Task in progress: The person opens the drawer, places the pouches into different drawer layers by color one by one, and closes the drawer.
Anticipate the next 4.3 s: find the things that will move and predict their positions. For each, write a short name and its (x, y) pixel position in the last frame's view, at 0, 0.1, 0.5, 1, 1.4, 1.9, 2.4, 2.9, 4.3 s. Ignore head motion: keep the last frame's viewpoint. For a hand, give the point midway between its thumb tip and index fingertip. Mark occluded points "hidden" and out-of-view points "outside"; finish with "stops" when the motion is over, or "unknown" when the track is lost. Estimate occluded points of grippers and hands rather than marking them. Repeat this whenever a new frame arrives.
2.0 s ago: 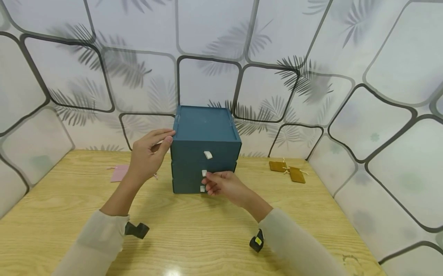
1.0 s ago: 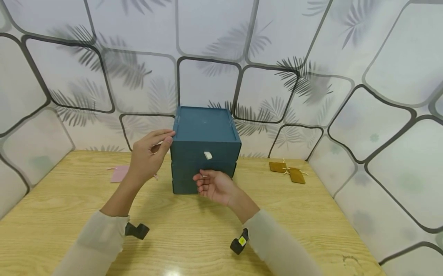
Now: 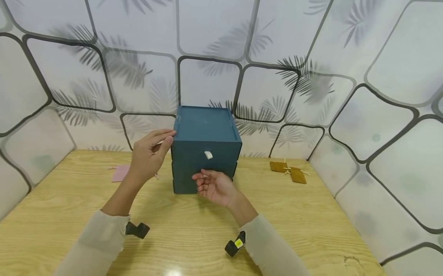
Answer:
right hand: (199, 173) (199, 173) (198, 173) (198, 174) (198, 174) (198, 175) (198, 175) (199, 177) (201, 184)

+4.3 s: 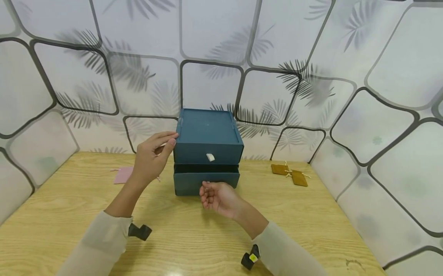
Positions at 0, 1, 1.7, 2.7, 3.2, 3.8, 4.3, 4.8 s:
blue drawer with white pull tab: (206, 176) (207, 179) (207, 181) (206, 183) (206, 186) (206, 188) (207, 190) (207, 192)
right hand: (203, 186) (202, 190) (202, 194) (202, 199) (201, 204) (201, 207) (200, 212) (201, 216)

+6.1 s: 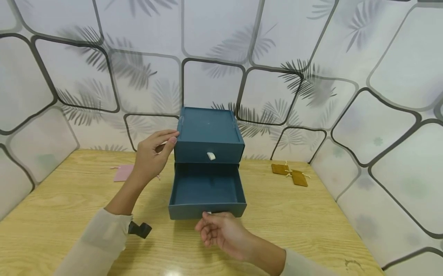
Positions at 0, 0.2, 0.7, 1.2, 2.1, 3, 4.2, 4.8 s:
right hand: (200, 220) (200, 220) (203, 228) (217, 222) (260, 191) (288, 175) (291, 175) (293, 178)

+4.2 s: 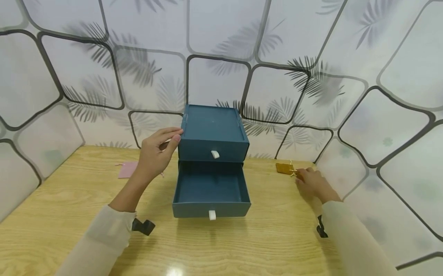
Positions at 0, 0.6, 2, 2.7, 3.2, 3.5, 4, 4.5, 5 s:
mustard drawstring pouch: (300, 174) (299, 175) (300, 175) (289, 169) (283, 166) (277, 166) (270, 167) (264, 169) (258, 171)
right hand: (296, 175) (298, 178) (301, 174) (291, 169) (284, 168) (279, 168) (274, 171) (268, 172) (264, 175)

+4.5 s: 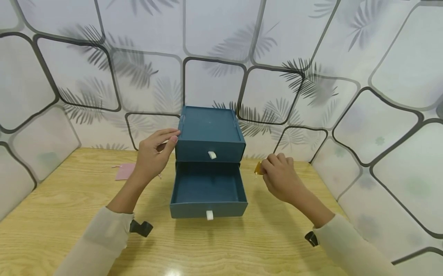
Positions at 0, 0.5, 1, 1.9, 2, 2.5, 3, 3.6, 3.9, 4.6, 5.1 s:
mustard drawstring pouch: (260, 169) (255, 171) (247, 171) (222, 177) (219, 178) (204, 180) (194, 184) (191, 183) (190, 183) (192, 182) (197, 183)
right hand: (264, 172) (260, 175) (252, 176) (229, 180) (226, 180) (211, 180) (200, 183) (196, 185) (194, 186) (197, 187) (203, 185)

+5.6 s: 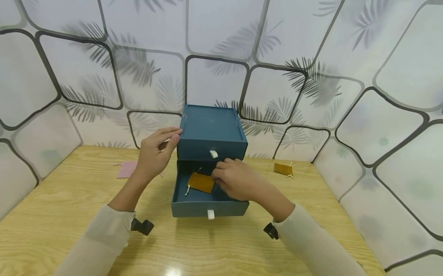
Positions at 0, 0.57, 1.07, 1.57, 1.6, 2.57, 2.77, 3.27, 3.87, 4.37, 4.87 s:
right hand: (215, 182) (235, 177) (253, 173) (263, 173) (263, 172) (274, 170) (274, 170) (275, 170) (276, 170) (276, 172) (278, 175)

